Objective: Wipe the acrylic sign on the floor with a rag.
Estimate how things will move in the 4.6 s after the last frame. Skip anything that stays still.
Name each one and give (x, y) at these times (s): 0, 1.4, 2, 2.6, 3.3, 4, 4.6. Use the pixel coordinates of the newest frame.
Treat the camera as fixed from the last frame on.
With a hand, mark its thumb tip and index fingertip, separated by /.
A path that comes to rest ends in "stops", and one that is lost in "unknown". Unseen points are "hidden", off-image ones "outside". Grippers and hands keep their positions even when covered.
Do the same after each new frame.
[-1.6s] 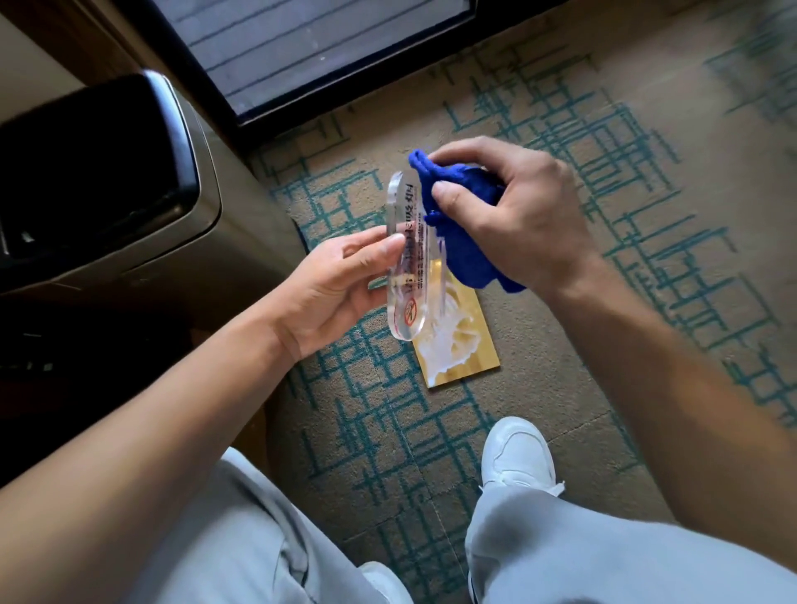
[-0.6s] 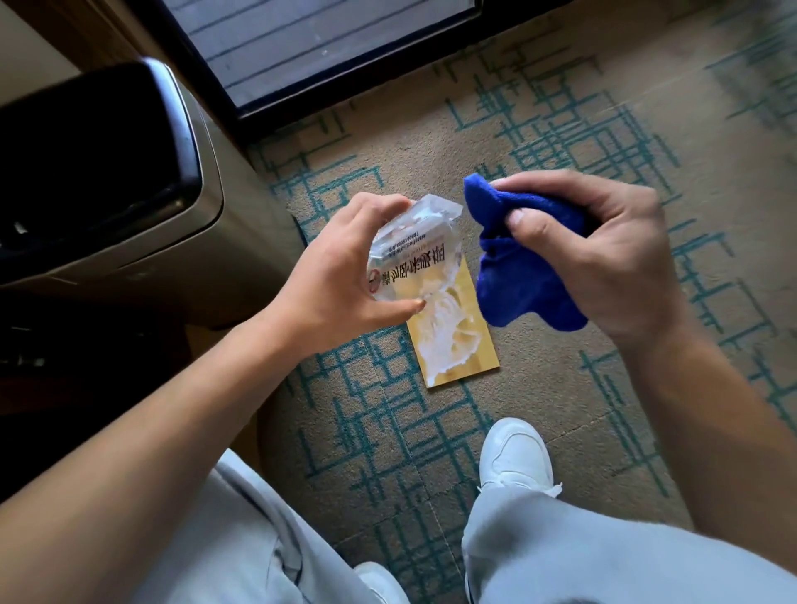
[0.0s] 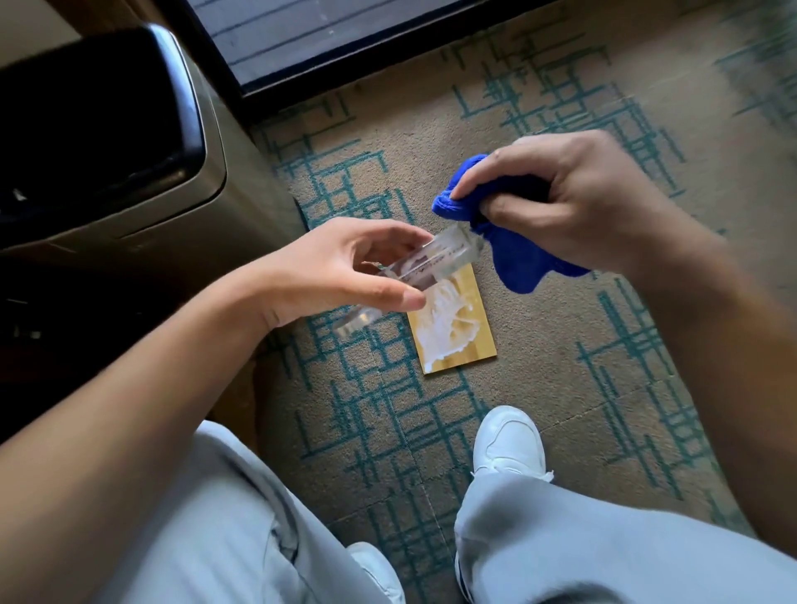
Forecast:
clear acrylic sign: (417, 274) (415, 288) (426, 291) (423, 293) (408, 162) (424, 228) (373, 210)
blue rag: (511, 230) (485, 264) (472, 264) (484, 272) (458, 250) (470, 169) (419, 268)
left hand: (417, 297)/(436, 246) (419, 322)/(429, 229) (431, 317)/(441, 230) (428, 326)/(444, 229) (427, 182)/(399, 170) (426, 213)/(429, 200) (379, 175)/(379, 186)
right hand: (487, 203)/(454, 189) (454, 300)/(435, 257) (444, 326)/(441, 269) (444, 322)/(442, 265) (461, 228)/(458, 209) (454, 143)/(464, 107) (402, 278)/(396, 252)

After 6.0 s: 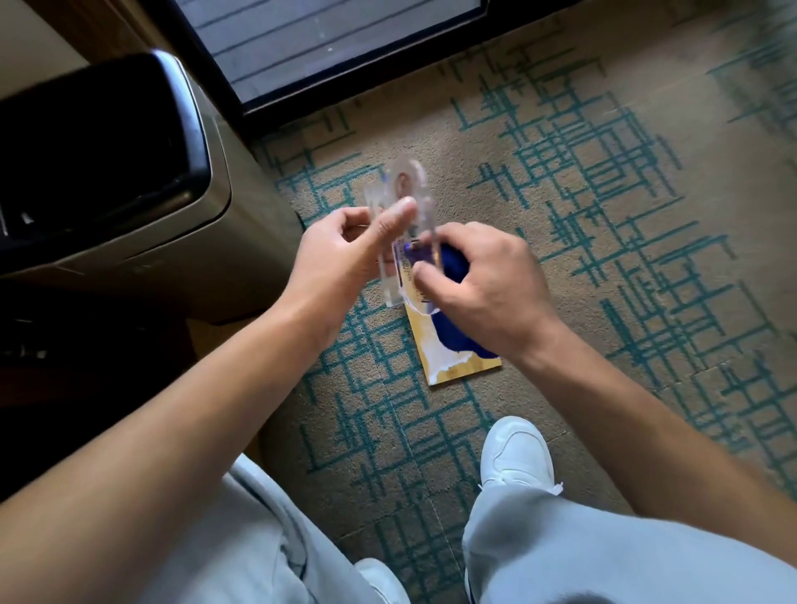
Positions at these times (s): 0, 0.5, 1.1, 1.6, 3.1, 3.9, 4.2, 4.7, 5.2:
clear acrylic sign: (407, 237) (453, 216) (429, 238) (443, 254) (415, 237) (442, 205) (414, 204) (413, 248) (402, 240)
blue rag: (451, 299) (479, 293) (490, 281) (476, 245) (496, 353) (487, 306) (453, 327) (508, 234) (446, 253)
left hand: (409, 206)/(396, 224) (397, 204)/(420, 227) (387, 204)/(428, 239) (412, 209)/(410, 260) (377, 197)/(401, 257) (420, 223)/(417, 203) (439, 223)/(417, 204) (423, 214)/(416, 221) (416, 191)/(396, 200)
right hand: (412, 261)/(419, 247) (475, 236)/(466, 219) (482, 217)/(464, 223) (486, 195)/(445, 201) (474, 308)/(460, 306) (500, 220)/(452, 238) (464, 244)/(415, 253) (513, 198)/(492, 169) (414, 208)/(405, 191)

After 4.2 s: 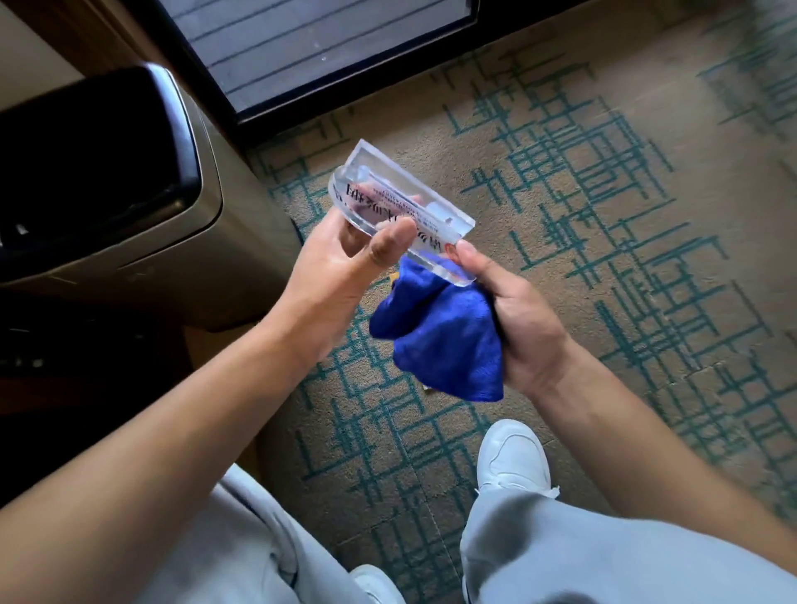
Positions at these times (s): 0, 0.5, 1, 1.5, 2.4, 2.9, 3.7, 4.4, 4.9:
clear acrylic sign: (401, 209) (399, 253) (388, 245) (343, 193) (406, 220) (409, 269) (403, 272) (430, 281) (422, 306)
blue rag: (442, 330) (493, 237) (433, 257) (451, 339) (490, 278) (501, 295) (438, 264) (553, 267) (487, 293)
left hand: (422, 228)/(405, 209) (405, 219)/(403, 226) (399, 197)/(384, 206) (317, 150)/(340, 179) (381, 217)/(398, 237) (428, 255)/(432, 291) (421, 234)/(448, 251) (441, 344)/(433, 235) (438, 350)/(428, 263)
right hand: (451, 248)/(404, 258) (497, 202)/(475, 174) (400, 214)/(391, 196) (438, 309)/(429, 293) (470, 220)/(468, 225) (485, 241)/(487, 238) (420, 278)/(428, 274) (537, 236)/(519, 226) (460, 277)/(440, 275)

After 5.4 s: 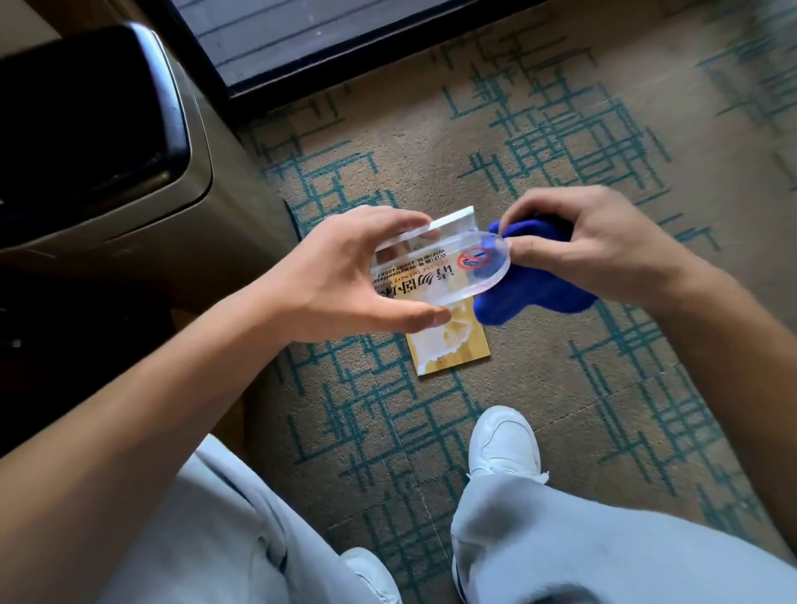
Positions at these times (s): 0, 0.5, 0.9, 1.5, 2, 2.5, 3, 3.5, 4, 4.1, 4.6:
clear acrylic sign: (433, 265) (417, 261) (413, 274) (405, 262) (416, 234) (377, 207) (411, 265) (434, 276) (433, 271) (434, 270) (461, 237)
blue rag: (529, 274) (521, 166) (475, 229) (450, 199) (494, 261) (441, 216) (462, 206) (541, 234) (455, 229) (446, 229) (548, 281)
left hand: (445, 312)/(435, 223) (410, 300)/(430, 243) (423, 324)/(425, 250) (431, 300)/(423, 237) (438, 278)/(419, 208) (378, 165)/(390, 207) (406, 230)/(408, 239) (425, 328)/(418, 264) (446, 309)/(407, 246) (450, 309)/(408, 249) (462, 295)/(429, 213)
right hand: (495, 250)/(503, 242) (543, 139)/(547, 117) (439, 241)/(435, 211) (442, 218)/(427, 221) (506, 201)/(479, 204) (407, 259)/(420, 211) (451, 243)/(453, 223) (571, 208)/(560, 203) (440, 235)/(436, 207) (430, 233)/(429, 205) (514, 247)/(523, 223)

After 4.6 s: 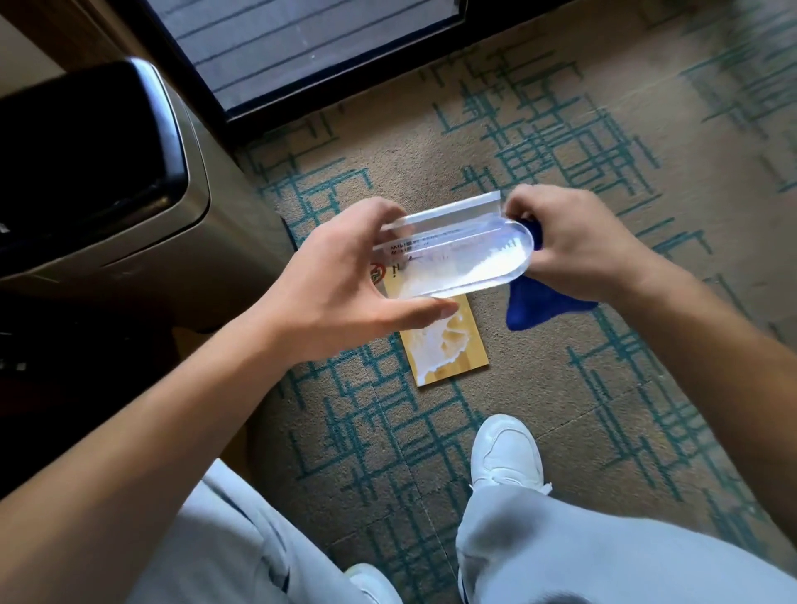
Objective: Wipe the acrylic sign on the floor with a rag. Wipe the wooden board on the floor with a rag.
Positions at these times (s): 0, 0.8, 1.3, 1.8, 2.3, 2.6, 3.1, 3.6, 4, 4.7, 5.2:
clear acrylic sign: (448, 250) (434, 234) (435, 242) (430, 271) hidden (378, 284) (369, 302) (379, 325) stops
blue rag: (538, 289) (508, 260) (461, 274) (452, 240) (480, 325) (504, 313) (499, 322) (510, 319) (522, 324) (584, 267) (483, 268)
wooden board: (441, 326) (441, 326) (441, 326) (441, 326) (441, 326) (441, 326) (441, 326) (441, 326) (446, 311) (538, 239) (485, 302)
left hand: (451, 307)/(418, 228) (422, 250)/(422, 280) (430, 238)/(426, 275) (422, 236)/(442, 269) (360, 244)/(364, 243) (349, 269)/(348, 284) (350, 308)/(340, 319) (374, 271)/(358, 250) (399, 275)/(383, 281) (392, 201)/(400, 220) (402, 219)/(414, 235)
right hand: (504, 257)/(511, 233) (492, 190)/(502, 182) (462, 209)/(469, 206) (451, 255)/(453, 251) (494, 273)/(486, 263) (518, 264)/(509, 257) (510, 282)/(507, 269) (523, 281)/(522, 268) (534, 285)/(532, 272) (624, 215)/(615, 195) (480, 248)/(483, 209)

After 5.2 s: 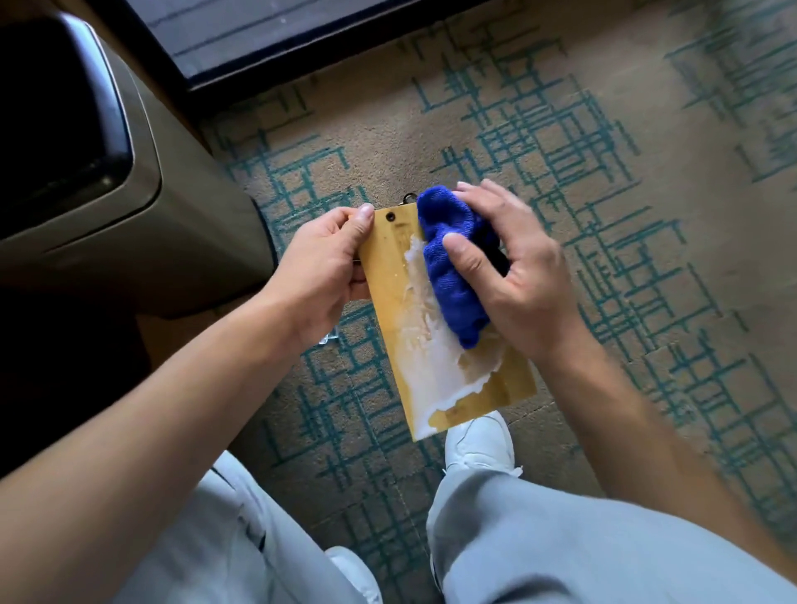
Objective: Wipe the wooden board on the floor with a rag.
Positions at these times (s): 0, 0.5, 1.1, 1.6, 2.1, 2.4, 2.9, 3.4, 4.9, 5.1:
blue rag: (456, 262) (437, 256) (435, 221) (451, 247) (538, 260) (560, 227) (505, 242) (589, 200) (520, 328) (519, 331)
wooden board: (438, 321) (432, 282) (464, 296) (432, 241) (465, 262) (488, 260) (521, 251) (553, 250) (446, 326) (446, 324)
left hand: (372, 208)/(385, 226) (359, 209)/(374, 221) (368, 202)/(379, 216) (303, 196)/(325, 201) (346, 191)/(378, 204) (387, 209)/(403, 215) (371, 212)/(385, 217) (386, 209)/(403, 218) (407, 221)/(419, 238) (400, 216)/(402, 225)
right hand: (452, 241)/(457, 199) (443, 312)/(427, 258) (422, 254)/(417, 209) (431, 287)/(423, 233) (525, 251)/(529, 219) (557, 217)/(549, 190) (510, 283)/(517, 236) (595, 218)/(603, 183) (487, 307)/(485, 309) (481, 311)/(476, 309)

